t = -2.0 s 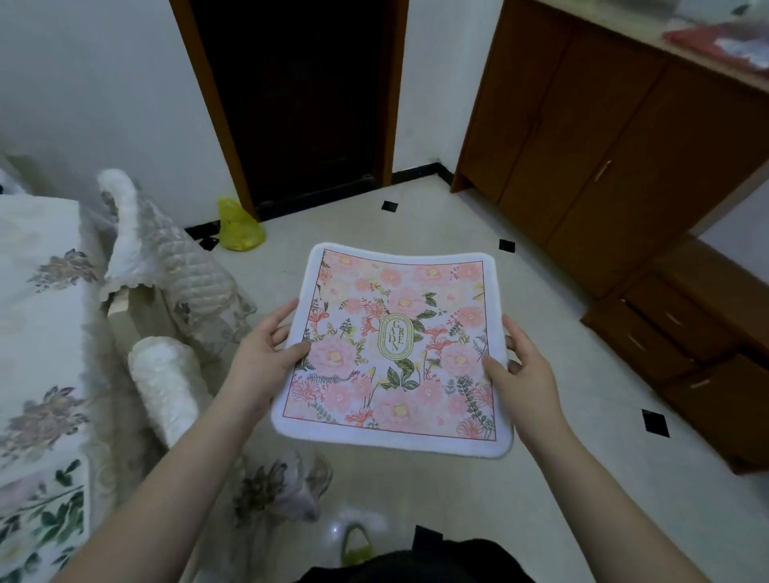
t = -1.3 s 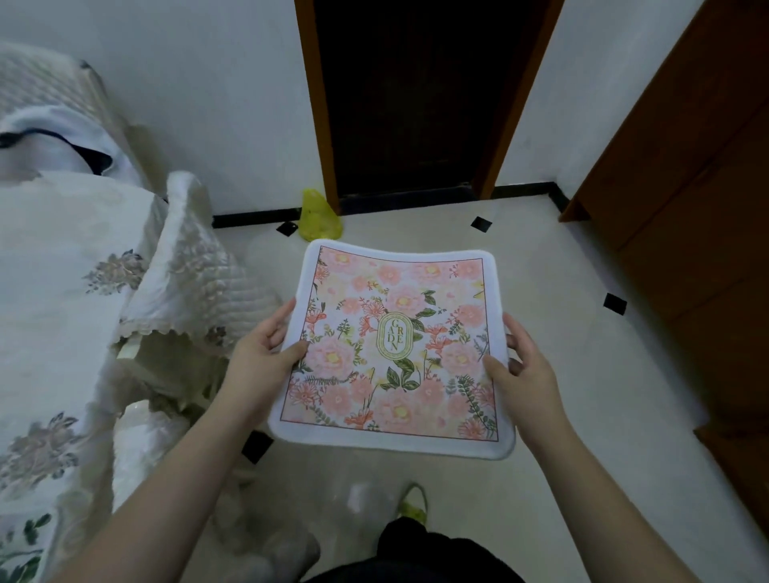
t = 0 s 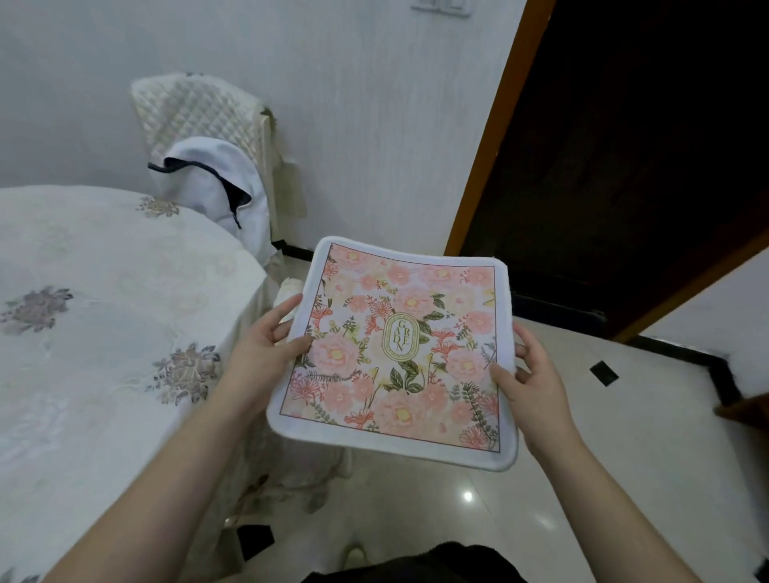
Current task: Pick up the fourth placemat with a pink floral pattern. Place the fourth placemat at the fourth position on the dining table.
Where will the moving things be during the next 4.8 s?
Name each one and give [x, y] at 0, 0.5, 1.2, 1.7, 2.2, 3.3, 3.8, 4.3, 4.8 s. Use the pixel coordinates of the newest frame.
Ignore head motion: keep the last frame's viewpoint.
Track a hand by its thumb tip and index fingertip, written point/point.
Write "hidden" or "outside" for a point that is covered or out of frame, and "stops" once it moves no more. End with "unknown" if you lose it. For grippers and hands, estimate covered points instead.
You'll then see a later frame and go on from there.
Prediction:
pink floral placemat: [399, 341] [426, 237] [369, 178] [292, 156] [246, 165] [150, 273] [108, 333] [83, 372] [75, 383]
left hand: [312, 338]/[304, 294] [340, 263]/[332, 225] [298, 222]/[281, 193] [236, 208]/[213, 184] [196, 226]/[168, 206] [122, 353]/[84, 352] [72, 428]/[42, 445] [15, 485]/[2, 500] [2, 498]/outside
right hand: [493, 364]/[506, 323] [485, 267]/[493, 236] [417, 203]/[416, 171] [346, 171]/[339, 141] [283, 165]/[271, 135] [175, 238]/[159, 238] [154, 286]/[148, 290] [133, 319]/[141, 316] [130, 328]/[149, 321]

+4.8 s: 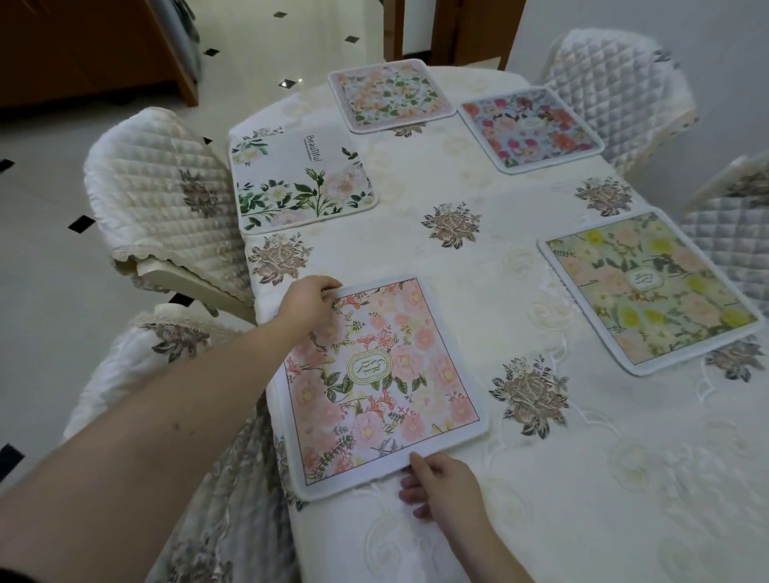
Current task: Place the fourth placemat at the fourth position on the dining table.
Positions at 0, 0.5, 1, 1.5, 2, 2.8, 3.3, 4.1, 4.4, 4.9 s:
pink floral placemat: [371, 370] [377, 378] [376, 381] [373, 373] [371, 363] [367, 353] [385, 331] stops
left hand: [331, 292]/[337, 286] [342, 319]/[338, 294] [334, 334]/[329, 303] [333, 348]/[320, 320] [356, 426]/[345, 387] [329, 470]/[311, 425] [322, 527]/[307, 466] outside outside outside
right hand: [412, 453]/[407, 477] [387, 348]/[383, 324] [374, 313]/[379, 285] [401, 333]/[402, 303] [382, 406]/[385, 369] [450, 416]/[451, 386] [441, 488]/[445, 445] outside outside outside

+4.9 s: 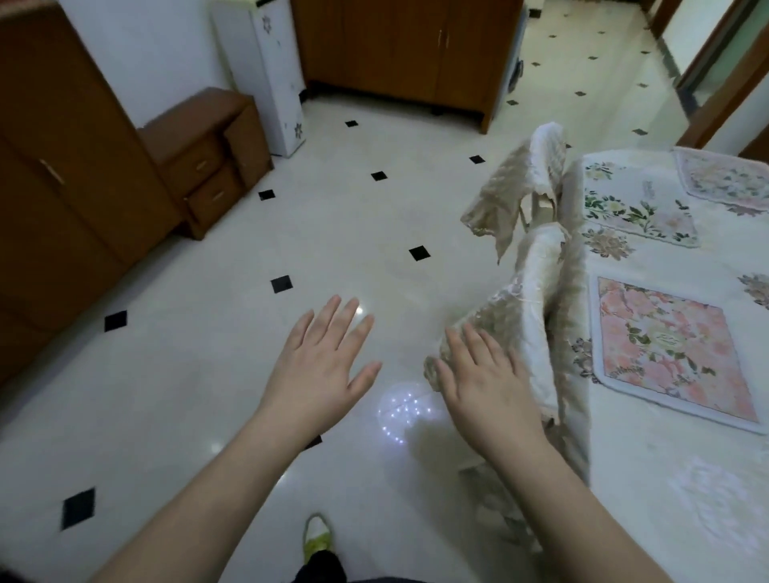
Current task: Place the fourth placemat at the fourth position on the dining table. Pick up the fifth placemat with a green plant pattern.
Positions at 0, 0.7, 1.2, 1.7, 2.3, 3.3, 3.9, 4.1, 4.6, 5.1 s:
left hand: [377, 356]/[367, 311] [264, 263]/[262, 232] [341, 197]/[342, 178] [333, 150]/[333, 135] [347, 94]/[353, 91] [432, 52]/[437, 43] [481, 42]/[490, 39] [511, 43]/[521, 42] [564, 39]/[575, 40] [602, 29]/[615, 33]
right hand: [441, 361]/[450, 324] [306, 272]/[325, 250] [377, 204]/[390, 197] [361, 162]/[372, 146] [375, 118]/[385, 106] [448, 67]/[456, 69] [493, 55]/[505, 58] [522, 56]/[533, 60] [572, 55]/[588, 52] [606, 47]/[617, 56]

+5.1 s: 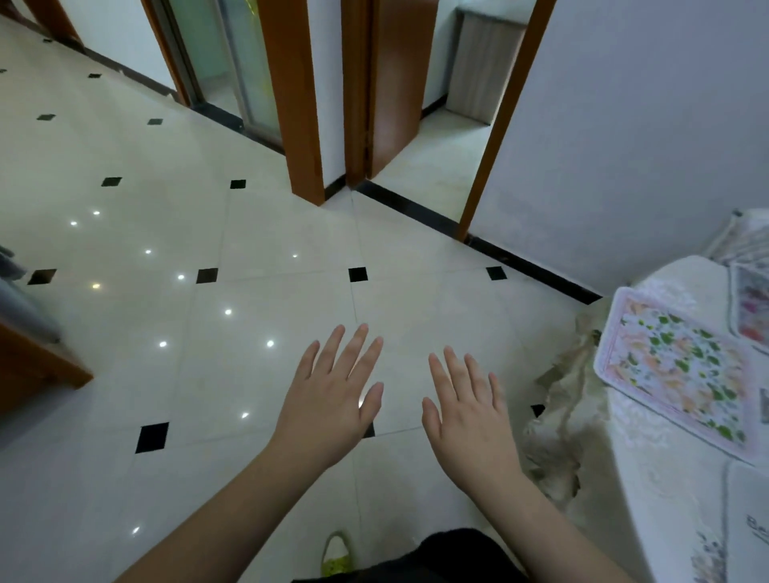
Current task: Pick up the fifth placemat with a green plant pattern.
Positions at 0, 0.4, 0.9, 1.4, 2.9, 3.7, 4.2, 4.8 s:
green leaf placemat with pink lettered border: [681, 364] [681, 364] [681, 364] [681, 364] [687, 349] [674, 358] [676, 357] [685, 347]
left hand: [379, 382]/[377, 336] [459, 311]/[456, 291] [538, 252]/[544, 228] [555, 219]/[566, 211] [677, 329]/[694, 344] [677, 333]/[705, 346] [686, 327]/[704, 339] [696, 314]/[719, 324]
right hand: [430, 400]/[437, 368] [491, 331]/[499, 312] [557, 277]/[570, 256] [586, 235]/[600, 234] [682, 348]/[719, 368] [674, 375]/[702, 402] [679, 396]/[695, 422] [692, 386]/[706, 397]

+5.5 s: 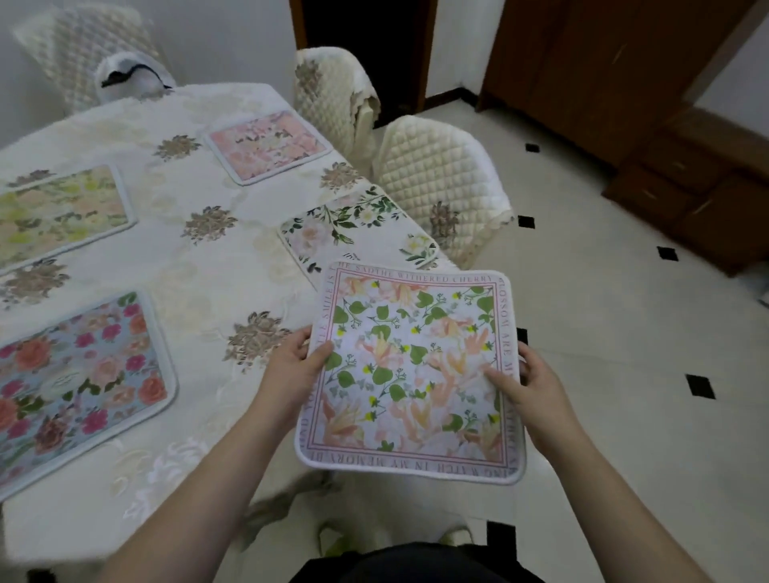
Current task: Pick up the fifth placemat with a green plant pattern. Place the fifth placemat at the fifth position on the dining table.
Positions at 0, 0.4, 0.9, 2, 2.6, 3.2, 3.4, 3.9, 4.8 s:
green leaf placemat with pink lettered border: [411, 364] [571, 363] [630, 330] [627, 182] [587, 128] [531, 77] [521, 63] [496, 34] [402, 18]
left hand: [332, 344]/[331, 330] [491, 321]/[490, 311] [556, 284]/[552, 273] [569, 159]/[564, 160] [537, 119]/[533, 115] [488, 71]/[482, 66] [482, 59]/[475, 54] [461, 34]/[455, 27] [372, 21]/[364, 17]
right hand: [485, 368]/[495, 342] [660, 387]/[672, 365] [720, 360]/[735, 342] [696, 190]/[702, 180] [638, 128]/[640, 118] [572, 69]/[571, 62] [559, 55]/[557, 47] [526, 26]/[523, 18] [425, 6]/[420, 1]

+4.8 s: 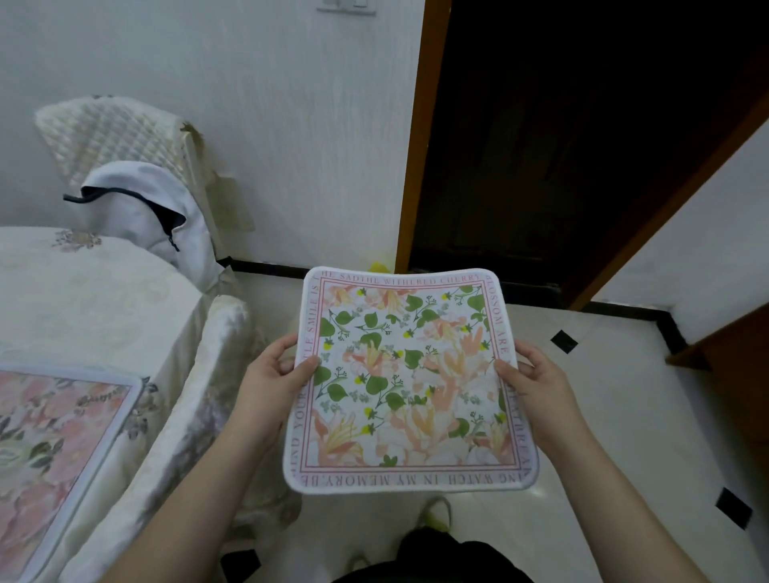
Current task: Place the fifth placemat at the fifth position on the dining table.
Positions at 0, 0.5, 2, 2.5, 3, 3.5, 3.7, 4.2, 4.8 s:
green leaf placemat with pink lettered border: [407, 373] [404, 264] [225, 184] [181, 175] [119, 209] [69, 229] [56, 239] [16, 255] [8, 278]
left hand: [317, 358]/[311, 336] [332, 259]/[327, 243] [167, 201]/[156, 196] [130, 199]/[114, 197] [72, 249]/[53, 252] [50, 281]/[30, 282] [57, 291]/[43, 295] [60, 289]/[53, 293] [67, 297]/[61, 298]
right hand: [496, 363]/[497, 343] [470, 249]/[470, 237] [268, 158]/[262, 153] [209, 148]/[200, 145] [136, 170]/[125, 169] [69, 188]/[53, 186] [37, 200]/[12, 195] outside outside

